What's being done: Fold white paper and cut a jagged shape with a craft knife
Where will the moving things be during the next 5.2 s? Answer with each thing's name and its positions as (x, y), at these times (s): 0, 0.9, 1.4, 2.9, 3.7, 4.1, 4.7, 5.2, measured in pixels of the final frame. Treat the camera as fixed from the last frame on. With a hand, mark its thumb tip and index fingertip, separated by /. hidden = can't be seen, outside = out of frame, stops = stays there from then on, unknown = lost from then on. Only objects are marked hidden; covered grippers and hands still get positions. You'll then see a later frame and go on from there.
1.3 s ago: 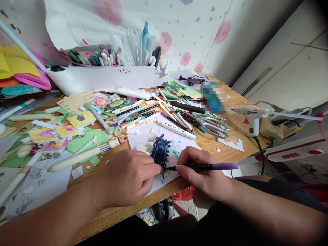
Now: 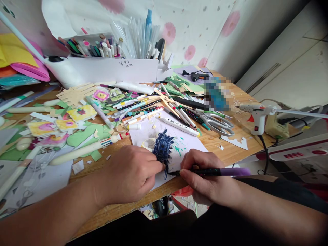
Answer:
black and purple marker: (210, 172) (211, 170) (211, 169) (216, 158) (271, 194) (300, 223) (212, 162) (199, 166)
left hand: (157, 169)/(155, 176) (155, 170)/(157, 176) (154, 170)/(157, 175) (152, 188)/(167, 178) (154, 213)/(155, 190) (157, 222)/(159, 209) (139, 157)/(150, 156) (134, 154)/(147, 149)
right hand: (181, 172)/(189, 177) (183, 169)/(191, 176) (184, 168)/(191, 174) (191, 160)/(198, 163) (240, 190)/(242, 186) (259, 227)/(256, 210) (198, 162)/(194, 159) (187, 172)/(180, 167)

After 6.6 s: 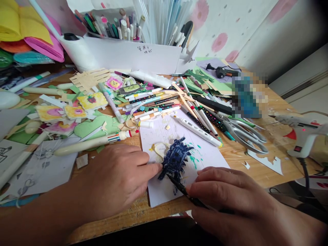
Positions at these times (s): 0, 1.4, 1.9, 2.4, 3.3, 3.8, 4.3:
black and purple marker: (202, 205) (199, 195) (252, 195) (239, 162) (236, 159) (238, 161) (257, 164)
right hand: (204, 220)/(192, 215) (214, 213)/(202, 214) (227, 194)/(218, 190) (220, 169)/(218, 166) (221, 157)/(219, 156) (223, 161)/(220, 161) (234, 164)/(235, 166)

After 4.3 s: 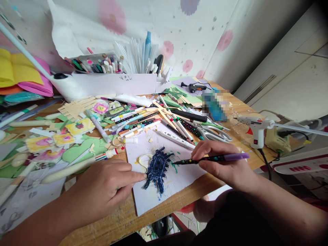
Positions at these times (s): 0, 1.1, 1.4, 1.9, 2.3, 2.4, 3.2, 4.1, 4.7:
black and purple marker: (210, 159) (191, 167) (194, 161) (194, 159) (190, 159) (201, 153) (254, 226) (182, 133) (157, 144)
dark blue spiky ornament: (158, 167) (158, 167) (158, 167) (158, 167) (158, 167) (158, 167) (158, 167) (158, 167) (149, 164)
right hand: (198, 163)/(196, 164) (185, 177)/(177, 171) (191, 170)/(183, 167) (189, 167)/(181, 166) (188, 167)/(183, 166) (203, 161)/(201, 164) unknown

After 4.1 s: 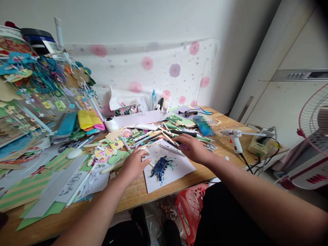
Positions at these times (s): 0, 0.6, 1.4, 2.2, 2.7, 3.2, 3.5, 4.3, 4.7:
black and purple marker: (173, 142) (160, 152) (160, 152) (160, 152) (160, 152) (160, 152) (160, 152) (161, 132) hidden
dark blue spiky ornament: (161, 167) (154, 157) (110, 154) (69, 161) (71, 150) hidden hidden hidden hidden
left hand: (151, 155)/(147, 153) (152, 150)/(149, 153) (113, 142)/(116, 142) (68, 148)/(65, 150) (56, 142)/(65, 147) (112, 156)/(116, 155) (126, 149)/(125, 149) (127, 150)/(128, 155) (123, 152)/(128, 153)
right hand: (178, 146)/(172, 143) (174, 148)/(167, 148) (166, 159)/(160, 158) (178, 162)/(174, 160) (175, 162)/(171, 161) (176, 163)/(171, 162) (177, 161)/(172, 162) (164, 140)/(162, 138) (132, 131)/(131, 128)

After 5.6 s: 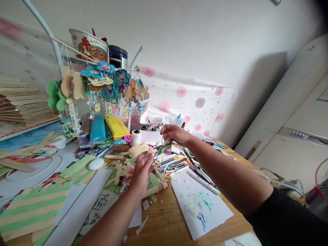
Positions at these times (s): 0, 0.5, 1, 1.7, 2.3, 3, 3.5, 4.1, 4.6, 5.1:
dark green framed ornament: (164, 148) (155, 151) (144, 152) stops
folded white paper tissue: (170, 148) (170, 148) (170, 148) (170, 148) (174, 149) (202, 198) (263, 169) (225, 217) (213, 242) outside
left hand: (150, 155)/(149, 152) (141, 154)/(136, 153) (152, 159)/(151, 158) (166, 151)/(162, 153) (180, 146)/(179, 144) (222, 186)/(213, 182) (204, 232)/(202, 215) (241, 222)/(220, 193) (226, 225)/(218, 218) (228, 233)/(219, 229)
right hand: (159, 135)/(158, 134) (148, 139)/(147, 138) (166, 139)/(164, 136) (229, 164)/(225, 163) (233, 166)/(228, 166) (234, 194)/(221, 180) (283, 170)/(289, 168) (256, 202)/(242, 193) (252, 211)/(243, 199) (248, 224)/(249, 228)

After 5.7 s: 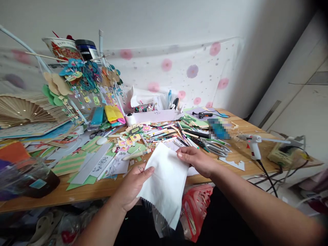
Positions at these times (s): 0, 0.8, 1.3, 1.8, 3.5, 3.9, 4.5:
folded white paper tissue: (165, 181) (181, 187) (166, 168) (164, 166) (154, 161) (161, 156) (173, 151)
left hand: (157, 167)/(161, 165) (178, 175)/(176, 167) (135, 160)/(130, 159) (134, 156)/(132, 155) unknown
right hand: (176, 153)/(177, 159) (181, 166)/(183, 163) (201, 144)/(205, 145) (195, 140)/(197, 143) (186, 149)/(185, 151) (183, 149)/(183, 147) (184, 138)/(180, 130)

